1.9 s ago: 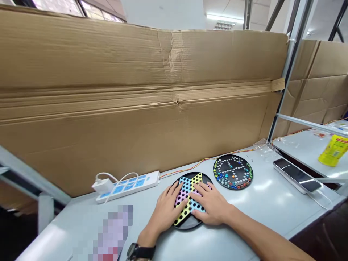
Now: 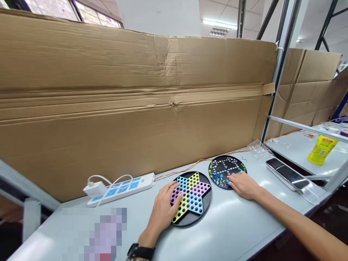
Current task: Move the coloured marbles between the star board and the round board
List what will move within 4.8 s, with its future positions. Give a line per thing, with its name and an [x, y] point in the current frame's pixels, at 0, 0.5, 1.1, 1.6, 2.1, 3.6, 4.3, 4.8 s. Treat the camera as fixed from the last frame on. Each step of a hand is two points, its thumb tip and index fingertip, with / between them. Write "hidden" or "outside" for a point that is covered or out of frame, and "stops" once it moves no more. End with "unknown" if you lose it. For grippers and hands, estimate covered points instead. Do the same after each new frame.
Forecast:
bunch of red marbles: [235, 180] [233, 175] [231, 170] [200, 177] [198, 177] [202, 178] stops
right hand: [228, 181]/[232, 188] [224, 180]/[232, 187] [225, 167]/[232, 177] [197, 175]/[202, 179] [197, 174]/[199, 176] [222, 182]/[227, 183] [208, 179]/[205, 180] [242, 179]/[241, 175]

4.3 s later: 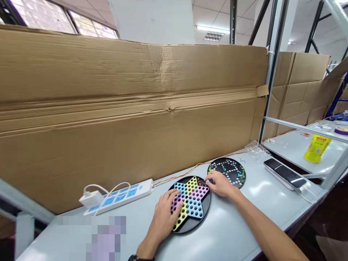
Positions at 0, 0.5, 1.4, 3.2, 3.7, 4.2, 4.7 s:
right hand: [207, 182]/[204, 184] [241, 180]/[240, 176] [202, 184]/[202, 186] [238, 165]/[238, 168] [238, 188]/[240, 184] [226, 165]/[227, 165] [226, 178]/[221, 178]

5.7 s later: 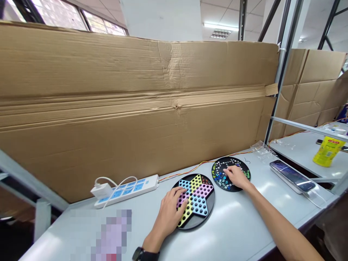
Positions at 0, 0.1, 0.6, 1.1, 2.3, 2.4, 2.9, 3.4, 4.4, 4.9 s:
bunch of light blue marbles: [227, 173] [224, 173] [232, 170] [228, 175] [208, 196] [207, 196] [209, 201] stops
right hand: [223, 170]/[227, 178] [223, 172]/[226, 179] [225, 163]/[230, 168] [226, 175]/[227, 179] [211, 200]/[206, 198] [211, 201]/[205, 200] [209, 194]/[206, 191] [232, 169]/[228, 166] [217, 175]/[217, 178] [210, 196]/[210, 194]

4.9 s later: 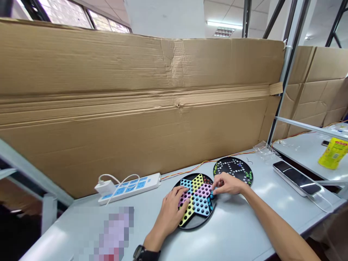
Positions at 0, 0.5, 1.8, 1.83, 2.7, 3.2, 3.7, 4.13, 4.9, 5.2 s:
bunch of dark blue marbles: hidden hidden [220, 176] [220, 176] [198, 211] [193, 223] stops
right hand: [212, 196]/[212, 194] [208, 199]/[209, 196] [223, 177]/[217, 175] [222, 177]/[217, 175] [195, 215]/[193, 213] [218, 180]/[216, 179] [221, 177]/[217, 176] [217, 178]/[213, 177] [217, 180]/[214, 179] [217, 178]/[216, 180]

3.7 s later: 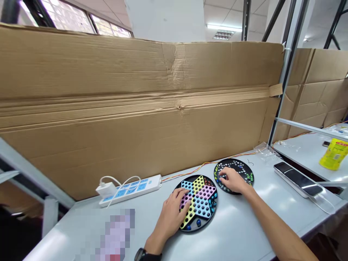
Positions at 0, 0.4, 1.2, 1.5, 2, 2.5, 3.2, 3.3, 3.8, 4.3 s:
right hand: [221, 178]/[218, 177] [218, 179]/[214, 178] [217, 181]/[215, 180] [218, 179]/[217, 181] [196, 215]/[197, 214] [244, 186]/[247, 185] [193, 226]/[192, 225] [197, 223]/[196, 226] [218, 194]/[213, 189] [217, 179]/[216, 175]

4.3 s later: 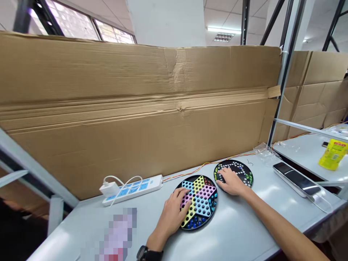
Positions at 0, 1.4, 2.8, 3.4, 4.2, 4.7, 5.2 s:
bunch of yellow marbles: hidden [217, 172] [219, 178] [217, 175] [216, 165] [215, 168] [207, 173]
right hand: [217, 180]/[216, 176] [217, 172]/[216, 173] [217, 183]/[216, 182] [215, 178]/[214, 179] [213, 170]/[208, 168] [212, 170]/[208, 169] unknown

